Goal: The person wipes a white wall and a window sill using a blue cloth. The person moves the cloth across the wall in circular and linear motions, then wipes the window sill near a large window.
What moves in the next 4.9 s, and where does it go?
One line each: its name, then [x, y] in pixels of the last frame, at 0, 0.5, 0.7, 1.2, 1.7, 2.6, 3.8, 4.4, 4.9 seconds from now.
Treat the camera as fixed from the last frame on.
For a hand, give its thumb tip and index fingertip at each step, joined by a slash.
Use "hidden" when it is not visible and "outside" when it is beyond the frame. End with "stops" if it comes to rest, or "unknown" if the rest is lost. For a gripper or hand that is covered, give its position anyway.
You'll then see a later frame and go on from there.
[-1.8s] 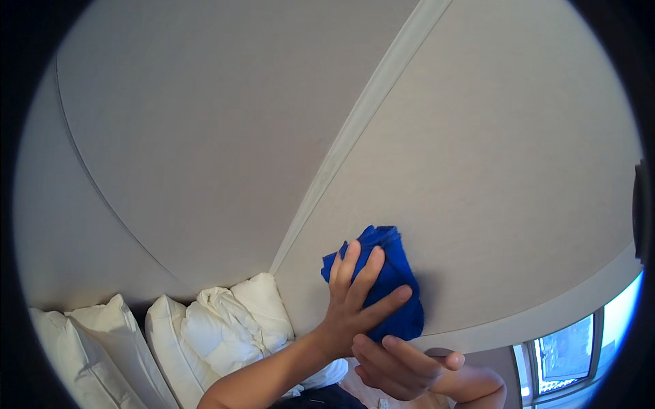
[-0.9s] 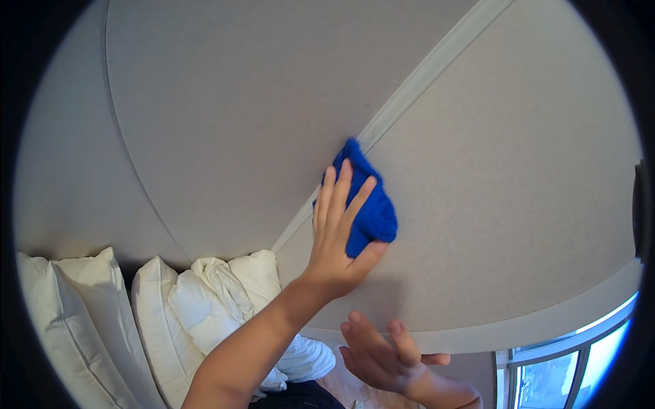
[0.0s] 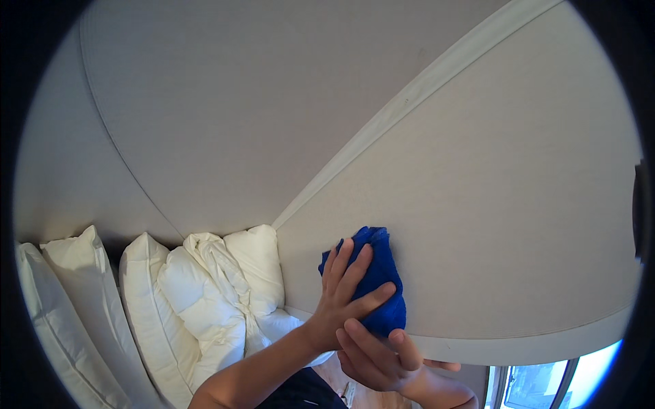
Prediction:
blue cloth: [370, 278] [354, 279] [345, 261] [336, 285] [332, 271] [297, 241] [323, 291] [433, 327] [532, 308]
left hand: [391, 328]/[397, 287] [373, 317]/[370, 275] [363, 302]/[358, 258] [356, 325]/[353, 287] [354, 306]/[342, 262] [311, 260]/[295, 227] [338, 311]/[316, 274] [398, 392]/[414, 302] outside/[522, 306]
right hand: [350, 349]/[350, 332] [347, 358]/[346, 349] [344, 363]/[338, 346] [359, 361]/[358, 345] [349, 368]/[346, 355] [303, 338]/[302, 319] [303, 360]/[300, 346] outside/[394, 367] [459, 338]/[522, 312]

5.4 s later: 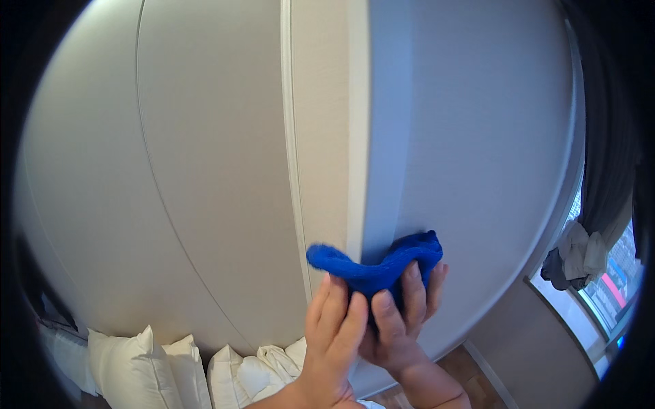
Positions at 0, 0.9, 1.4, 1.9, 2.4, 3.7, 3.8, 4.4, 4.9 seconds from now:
blue cloth: [375, 272] [416, 224] [436, 227] [472, 225] [497, 202] [517, 205] [505, 211] [519, 200] [531, 198]
left hand: [346, 406]/[342, 294] [447, 346]/[383, 295] [451, 325]/[395, 273] [453, 309]/[407, 266] [459, 283]/[440, 243] [477, 262]/[472, 229] [475, 262]/[468, 229] [496, 265]/[492, 231] [488, 260]/[487, 229]
right hand: [358, 315]/[371, 287] [368, 276]/[392, 227] [416, 275]/[423, 239] [442, 249]/[457, 216] [477, 220]/[490, 189] [500, 221]/[520, 189] [489, 229]/[506, 198] [506, 213]/[516, 188] [517, 211]/[532, 185]

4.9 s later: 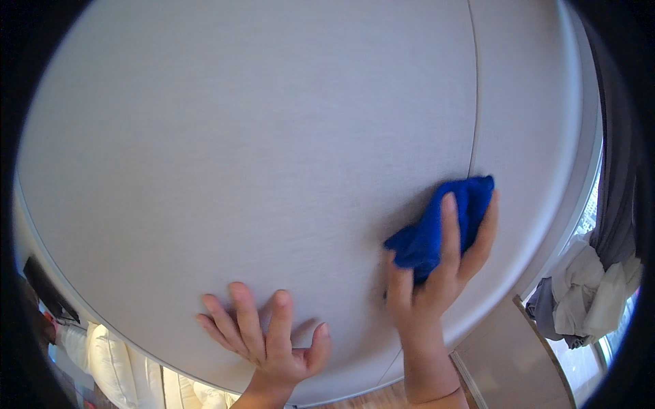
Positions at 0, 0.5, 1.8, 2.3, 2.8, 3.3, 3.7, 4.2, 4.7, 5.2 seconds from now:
blue cloth: [442, 227] [444, 243] [380, 308] [345, 309] [254, 315] [210, 334] [234, 339] [209, 336] [151, 331] [196, 364]
left hand: [315, 330]/[275, 292] [313, 338]/[267, 294] [268, 373]/[210, 332] [271, 371]/[215, 335] [243, 385]/[177, 345] [229, 365]/[173, 341] [205, 376]/[152, 343] [201, 374]/[151, 341] [185, 397]/[128, 366] [224, 407]/[182, 377]
right hand: [403, 251]/[441, 197] [400, 268]/[441, 222] [339, 319]/[365, 297] [314, 321]/[327, 297] [240, 334]/[232, 310] [201, 358]/[195, 331] [220, 348]/[210, 331] [198, 349]/[192, 327] [143, 354]/[132, 334] [186, 377]/[171, 369]

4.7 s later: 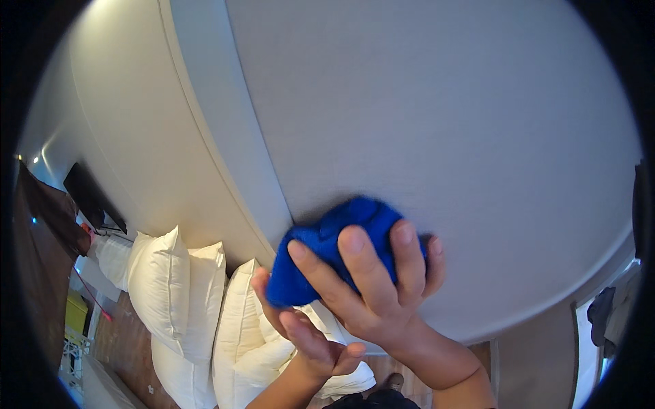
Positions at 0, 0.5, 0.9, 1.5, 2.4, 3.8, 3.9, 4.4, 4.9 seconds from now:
blue cloth: [338, 249] [357, 298] [370, 304] [430, 289] [491, 277] [544, 265] [544, 267] [557, 256] [581, 248]
left hand: [364, 349]/[278, 310] [368, 354]/[330, 316] [373, 358]/[339, 325] [391, 351]/[348, 311] [457, 334]/[446, 297] [510, 318]/[520, 288] [510, 316]/[517, 283] [532, 308]/[539, 274] [532, 301]/[541, 267]
right hand: [295, 286]/[301, 254] [320, 315]/[330, 307] [337, 313]/[346, 301] [386, 300]/[408, 280] [467, 282]/[496, 264] [526, 284]/[538, 254] [528, 282]/[540, 256] [542, 262]/[557, 246] [561, 251]/[583, 235]

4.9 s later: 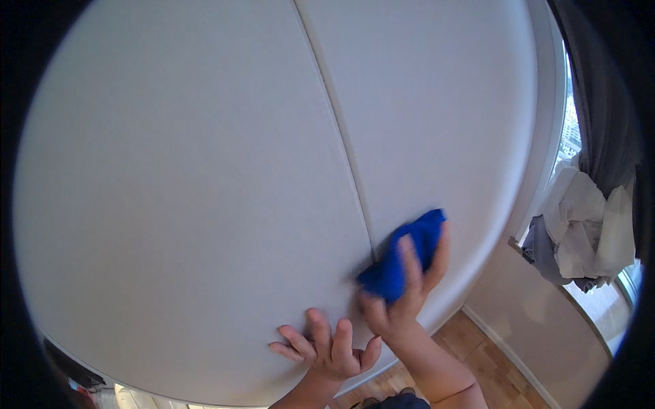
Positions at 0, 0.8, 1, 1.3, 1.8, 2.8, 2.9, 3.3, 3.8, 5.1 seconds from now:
blue cloth: [403, 256] [359, 230] [437, 168] [346, 181] [386, 126] [479, 82] [491, 92] [469, 120] [446, 187] [438, 251]
left hand: [374, 340]/[341, 313] [413, 317]/[359, 293] [426, 302]/[361, 268] [427, 317]/[354, 284] [432, 317]/[358, 280] [457, 255]/[428, 211] [460, 253]/[426, 210] [465, 251]/[420, 211] [462, 264]/[418, 228] [459, 274]/[438, 236]
right hand: [366, 280]/[392, 242] [335, 285]/[335, 229] [397, 213]/[408, 157] [322, 237]/[321, 171] [359, 184]/[359, 111] [447, 117]/[466, 61] [455, 121]/[477, 70] [449, 151]/[462, 102] [428, 208]/[440, 171] [418, 267]/[425, 245]

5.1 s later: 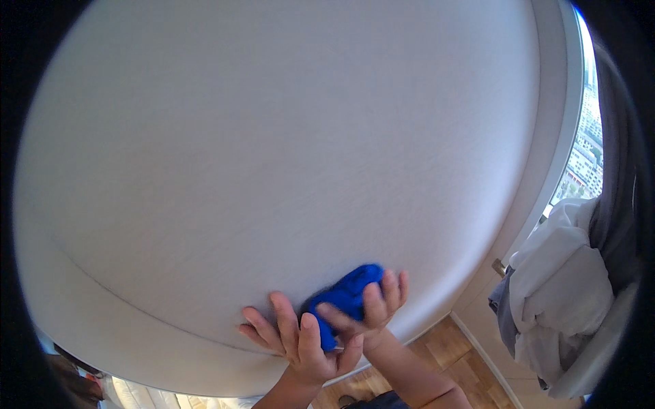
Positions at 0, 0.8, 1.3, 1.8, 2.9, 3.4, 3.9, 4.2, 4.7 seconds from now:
blue cloth: [342, 303] [437, 217] [423, 120] [406, 22] [504, 166] [486, 166] [484, 197] [484, 215] [426, 270]
left hand: [357, 339]/[305, 305] [409, 294]/[379, 261] [435, 270]/[381, 221] [445, 265]/[400, 211] unknown
right hand: [317, 316]/[317, 299] [400, 238]/[423, 204] [382, 163]/[403, 99] [370, 76]/outside [469, 176]/[498, 134] [445, 188]/[482, 140] [447, 220]/[479, 178] [446, 238]/[480, 201] [393, 288]/[407, 263]

